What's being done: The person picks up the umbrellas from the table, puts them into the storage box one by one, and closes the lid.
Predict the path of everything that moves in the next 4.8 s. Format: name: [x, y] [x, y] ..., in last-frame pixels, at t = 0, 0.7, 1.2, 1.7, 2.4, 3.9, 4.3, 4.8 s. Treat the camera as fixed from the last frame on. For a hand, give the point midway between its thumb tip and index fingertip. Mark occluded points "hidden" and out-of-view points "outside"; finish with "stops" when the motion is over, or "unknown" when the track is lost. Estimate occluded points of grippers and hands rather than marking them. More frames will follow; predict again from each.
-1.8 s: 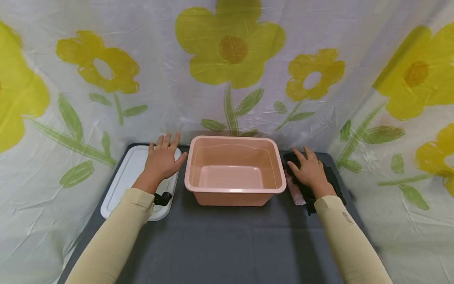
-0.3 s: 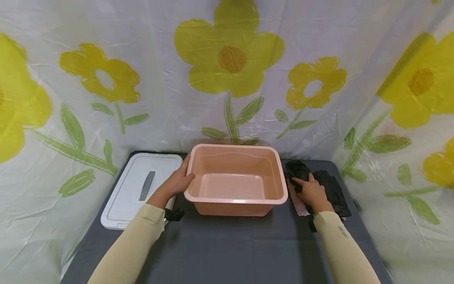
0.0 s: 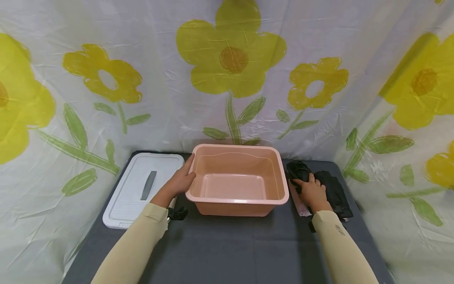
black folded umbrella with loose fabric: [301, 176] [301, 171] [289, 157] [265, 148] [235, 150] [213, 172] [211, 177] [210, 182]
right hand: [291, 184] [294, 179] [284, 166] [262, 160] [236, 161] [213, 177] [209, 181] [203, 176]

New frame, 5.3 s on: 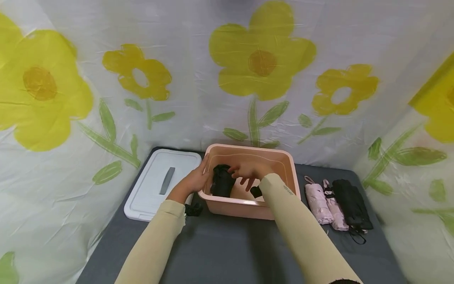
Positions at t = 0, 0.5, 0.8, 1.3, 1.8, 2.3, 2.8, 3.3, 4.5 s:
right hand: [227, 173] [238, 173] [249, 171] [270, 170] [292, 172] [307, 176] [319, 182] [327, 187] [332, 196]

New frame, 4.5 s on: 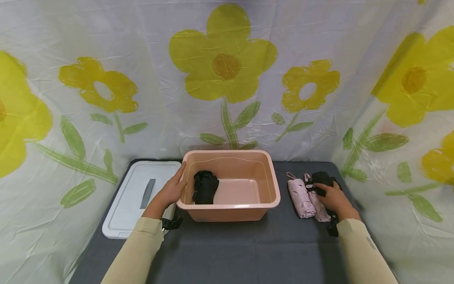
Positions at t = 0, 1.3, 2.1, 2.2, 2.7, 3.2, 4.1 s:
black folded umbrella: [326, 190] [307, 177] [277, 166] [274, 165] [256, 166] [246, 170] [230, 173]
right hand: [312, 190] [298, 178] [272, 169] [269, 169] [254, 170] [242, 167] [230, 170]

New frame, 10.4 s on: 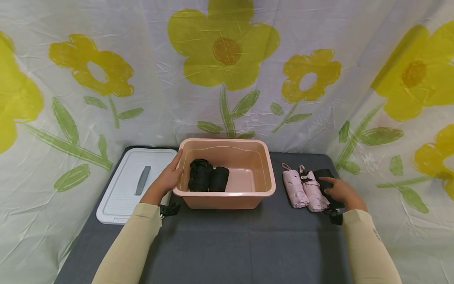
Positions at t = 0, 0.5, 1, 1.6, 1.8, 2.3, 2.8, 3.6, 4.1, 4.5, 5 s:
slim black folded umbrella: [329, 188] [328, 186] [328, 184] [328, 184] [328, 183] [329, 182] [326, 179] [306, 171] [288, 166] [274, 163] [259, 161]
right hand: [318, 184] [319, 188] [317, 187] [315, 185] [315, 185] [317, 181] [315, 172] [301, 165] [286, 160] [273, 158] [259, 156]

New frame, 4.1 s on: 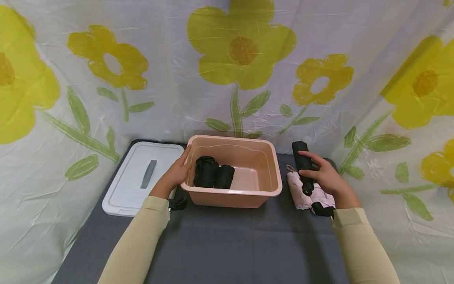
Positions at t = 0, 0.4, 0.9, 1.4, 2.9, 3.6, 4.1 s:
slim black folded umbrella: [303, 166] [291, 163] [277, 160] [263, 158] [247, 167] [245, 170] [242, 174]
right hand: [294, 161] [281, 158] [267, 156] [253, 157] [235, 168] [233, 171] [230, 169]

